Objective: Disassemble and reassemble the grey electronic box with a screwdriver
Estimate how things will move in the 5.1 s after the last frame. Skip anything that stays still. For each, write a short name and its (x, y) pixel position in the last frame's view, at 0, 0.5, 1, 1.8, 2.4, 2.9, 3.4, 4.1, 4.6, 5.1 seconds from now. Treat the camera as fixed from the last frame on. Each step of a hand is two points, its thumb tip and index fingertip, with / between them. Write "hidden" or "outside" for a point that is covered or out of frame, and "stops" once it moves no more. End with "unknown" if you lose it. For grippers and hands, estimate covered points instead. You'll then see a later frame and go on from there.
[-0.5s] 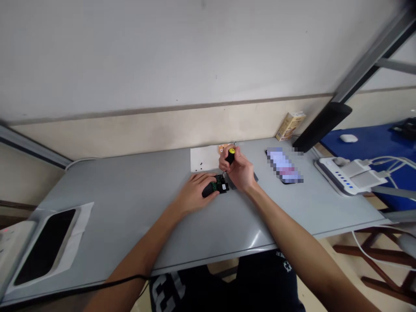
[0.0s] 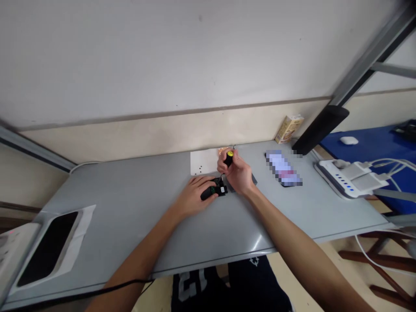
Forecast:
black screwdriver with yellow cap: (228, 161) (227, 163) (230, 161) (231, 160) (235, 157) (235, 156) (240, 153) stops
left hand: (216, 193)/(218, 187) (216, 194)/(218, 188) (195, 173)/(195, 172) (197, 165)/(203, 165) (216, 186)/(216, 182) (214, 183)/(213, 184) (209, 170)/(208, 173) (205, 178)/(206, 179) (207, 178)/(209, 181) (218, 162)/(218, 164)
right hand: (234, 147)/(226, 160) (233, 149)/(226, 162) (237, 147)/(230, 159) (237, 147)/(231, 158) (242, 145)/(235, 155) (243, 145)/(238, 153) (248, 143)/(244, 148) stops

